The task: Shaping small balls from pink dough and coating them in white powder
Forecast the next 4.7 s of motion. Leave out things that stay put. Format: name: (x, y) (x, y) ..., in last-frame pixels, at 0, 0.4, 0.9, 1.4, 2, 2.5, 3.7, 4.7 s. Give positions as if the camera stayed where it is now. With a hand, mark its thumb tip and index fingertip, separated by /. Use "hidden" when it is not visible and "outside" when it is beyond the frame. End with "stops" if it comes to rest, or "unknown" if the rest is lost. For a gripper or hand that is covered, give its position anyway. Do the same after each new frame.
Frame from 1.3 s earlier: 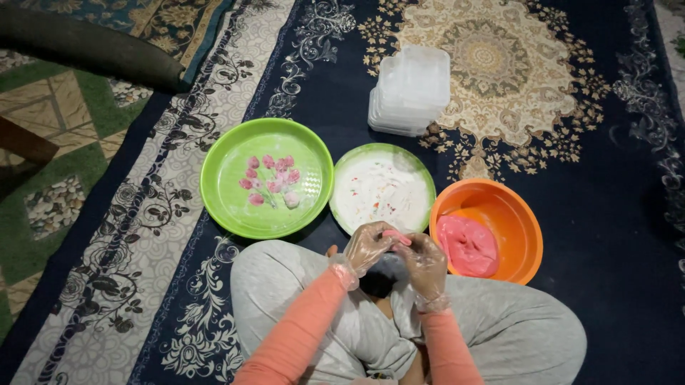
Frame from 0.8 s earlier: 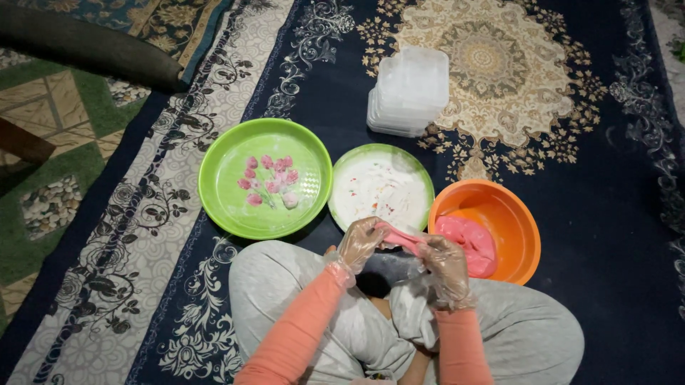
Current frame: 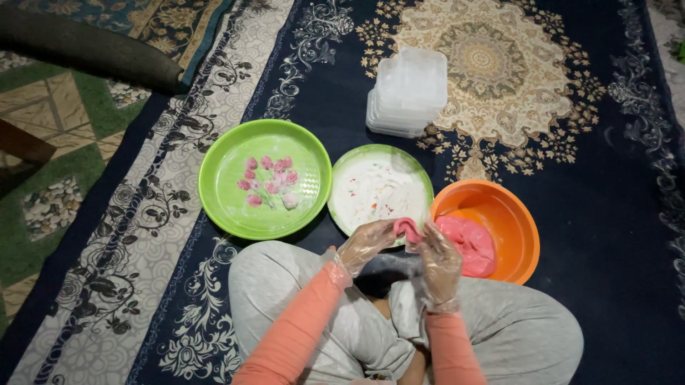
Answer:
small piece of pink dough: (407, 228) (404, 235) (404, 240) (404, 245) (411, 240) (412, 232) (405, 241) (404, 230)
left hand: (402, 235)/(403, 220) (408, 245)/(408, 229) (396, 242)/(400, 244) (394, 237)/(397, 243) (390, 230)/(396, 236) (391, 230)/(395, 226) (398, 233)/(398, 239) (397, 231)/(396, 225)
right hand: (418, 244)/(429, 224) (392, 245)/(423, 219) (388, 250)/(389, 231) (404, 250)/(411, 241) (436, 237)/(437, 234) (435, 248)/(437, 225) (401, 247)/(408, 239) (417, 248)/(421, 233)

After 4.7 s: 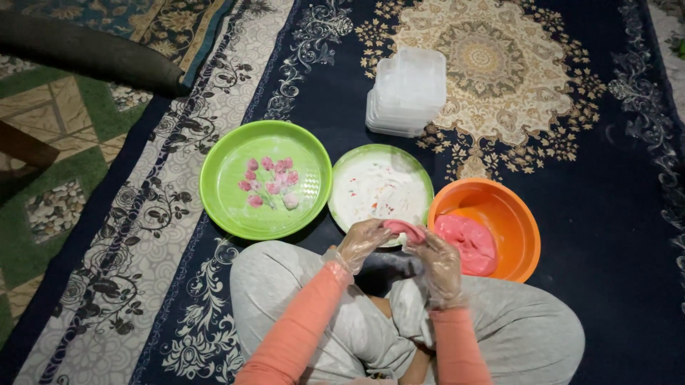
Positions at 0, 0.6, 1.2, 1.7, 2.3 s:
left hand: (396, 229)/(395, 224) (408, 246)/(406, 231) (408, 233)/(407, 231) (403, 235)/(409, 224) (404, 236)/(406, 225)
right hand: (416, 246)/(421, 231) (396, 242)/(415, 221) (393, 242)/(402, 235) (404, 236)/(414, 234) (400, 240)/(415, 227)

